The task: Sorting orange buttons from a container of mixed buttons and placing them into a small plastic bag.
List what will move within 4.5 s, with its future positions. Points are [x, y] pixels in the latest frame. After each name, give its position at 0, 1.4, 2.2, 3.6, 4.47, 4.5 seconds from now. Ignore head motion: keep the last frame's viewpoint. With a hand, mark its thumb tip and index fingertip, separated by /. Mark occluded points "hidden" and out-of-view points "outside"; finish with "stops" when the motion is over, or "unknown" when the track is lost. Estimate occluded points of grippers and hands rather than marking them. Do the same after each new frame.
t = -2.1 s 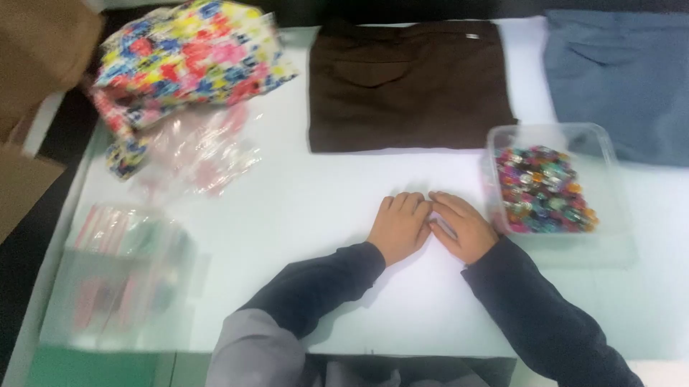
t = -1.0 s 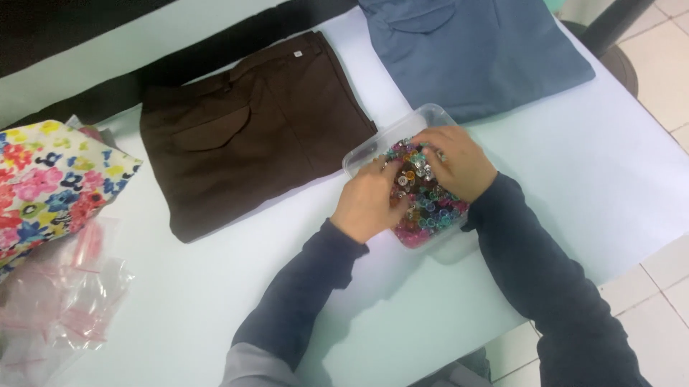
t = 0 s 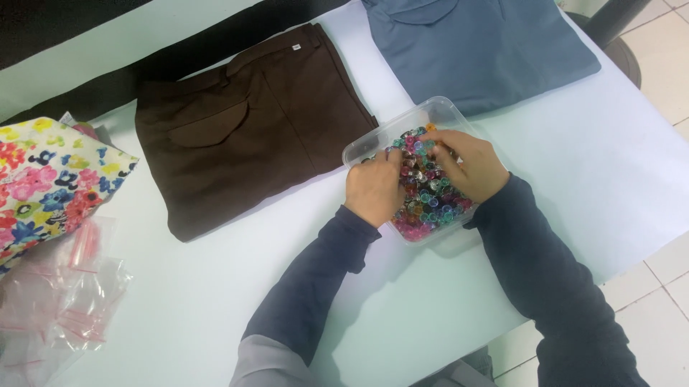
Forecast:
orange button: hidden [408, 167] [314, 255] [303, 216] stops
left hand: [392, 185]/[392, 168] [409, 175]/[408, 163] [307, 269]/[308, 264] [352, 249]/[348, 229] [401, 199]/[392, 170] [400, 198]/[392, 171]
right hand: [433, 146]/[421, 135] [413, 171]/[418, 160] [318, 260]/[316, 257] [361, 233]/[346, 242] [409, 192]/[400, 153] [411, 192]/[401, 154]

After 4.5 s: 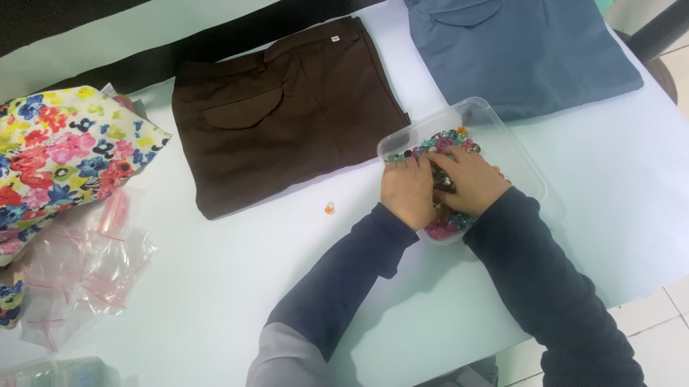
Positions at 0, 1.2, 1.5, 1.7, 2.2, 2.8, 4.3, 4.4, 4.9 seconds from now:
orange button: [329, 210] [329, 210] [329, 210] [329, 210] [329, 210] [329, 210] hidden hidden [300, 217]
orange button: hidden hidden hidden hidden [434, 158] [404, 176] [326, 208] stops
left hand: [425, 201]/[420, 173] [437, 180]/[426, 140] [443, 181]/[434, 142] [437, 164]/[431, 150] [431, 157]/[426, 152] [401, 182]/[398, 171] [302, 223]/[301, 214] stops
right hand: [437, 196]/[430, 157] [435, 156]/[435, 145] [438, 158]/[436, 144] [438, 162]/[434, 145] [438, 157]/[430, 141] [408, 180]/[405, 172] [325, 216]/[323, 205] stops

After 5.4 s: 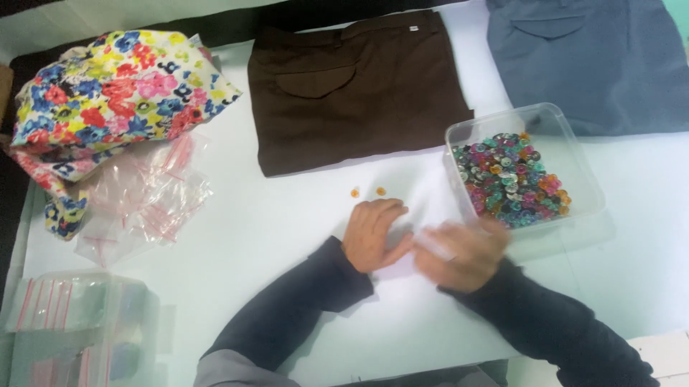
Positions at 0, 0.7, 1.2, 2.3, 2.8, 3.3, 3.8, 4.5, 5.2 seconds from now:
orange button: [355, 193] [355, 193] [355, 193] [355, 193] [355, 193] [355, 193] [355, 193] [323, 192] [326, 195]
orange button: hidden hidden hidden [500, 149] [495, 150] [490, 158] [396, 217] [384, 201] [376, 188]
left hand: [414, 239]/[407, 209] [465, 171]/[464, 167] [476, 178]/[479, 171] [506, 153]/[506, 144] [500, 156]/[503, 139] [492, 161]/[496, 152] [395, 221]/[396, 216] [326, 201]/[325, 192] [327, 200]/[325, 189]
right hand: [420, 253]/[413, 254] [483, 200]/[482, 167] [502, 173]/[499, 160] [500, 161]/[500, 147] [505, 151]/[504, 144] [492, 157]/[491, 154] [398, 221]/[394, 215] [348, 197]/[351, 182] [368, 193]/[363, 179]

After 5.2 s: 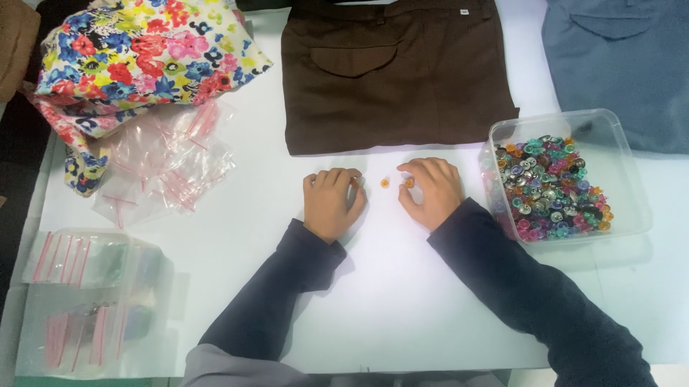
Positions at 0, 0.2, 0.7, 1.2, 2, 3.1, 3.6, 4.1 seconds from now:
left hand: [359, 190]/[357, 177] [357, 189]/[357, 178] [362, 191]/[357, 178] [358, 188]/[357, 177] [398, 224]/[397, 210] [510, 192]/[503, 165] [506, 180]/[502, 173] [536, 164]/[537, 148]
right hand: [402, 187]/[399, 171] [407, 187]/[403, 174] [405, 190]/[403, 172] [380, 186]/[382, 179] [404, 209]/[401, 196] [524, 191]/[520, 157] [515, 192]/[525, 166] [562, 160]/[559, 149]

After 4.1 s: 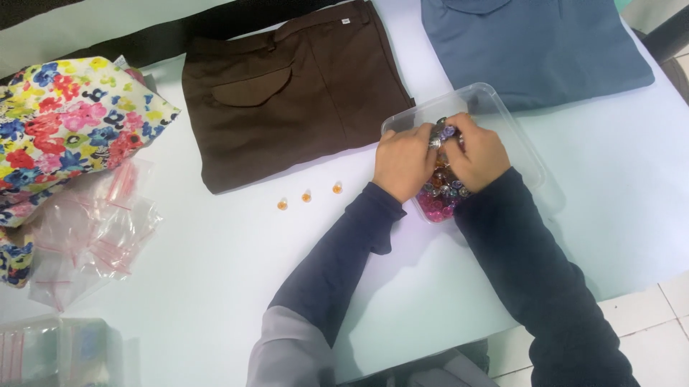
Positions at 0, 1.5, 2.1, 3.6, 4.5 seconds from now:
orange button: [282, 205] [282, 205] [282, 205] [282, 205] [250, 207]
orange button: [337, 189] [337, 189] [337, 189] hidden [308, 192]
left hand: [430, 148]/[428, 133] [438, 151]/[435, 123] [433, 159]/[433, 118] [353, 202]/[347, 199] [254, 211]/[250, 202]
right hand: [450, 138]/[447, 129] [447, 127]/[449, 121] [421, 144]/[429, 149] [357, 205]/[353, 191] [304, 195]/[306, 187]

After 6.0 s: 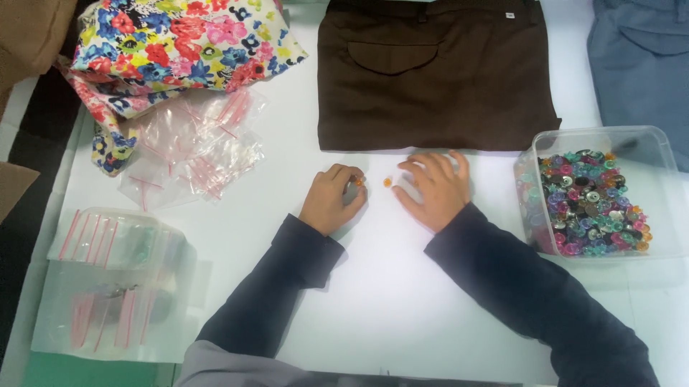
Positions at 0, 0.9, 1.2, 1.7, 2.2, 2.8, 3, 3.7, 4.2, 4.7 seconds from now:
left hand: [365, 189]/[361, 177] [363, 190]/[361, 177] [363, 188]/[361, 178] [369, 200]/[370, 180] [484, 238]/[498, 223] [553, 219]/[562, 176] [546, 215]/[551, 170] [545, 197]/[547, 189] [565, 199]/[562, 184] [583, 194]/[624, 144]
right hand: [395, 188]/[401, 168] [442, 183]/[439, 176] [437, 186]/[439, 174] [437, 204]/[444, 187] [563, 206]/[560, 204] [569, 205]/[574, 170] [557, 214]/[569, 169] [560, 207]/[563, 173] [580, 195]/[582, 169] [591, 185]/[597, 170]

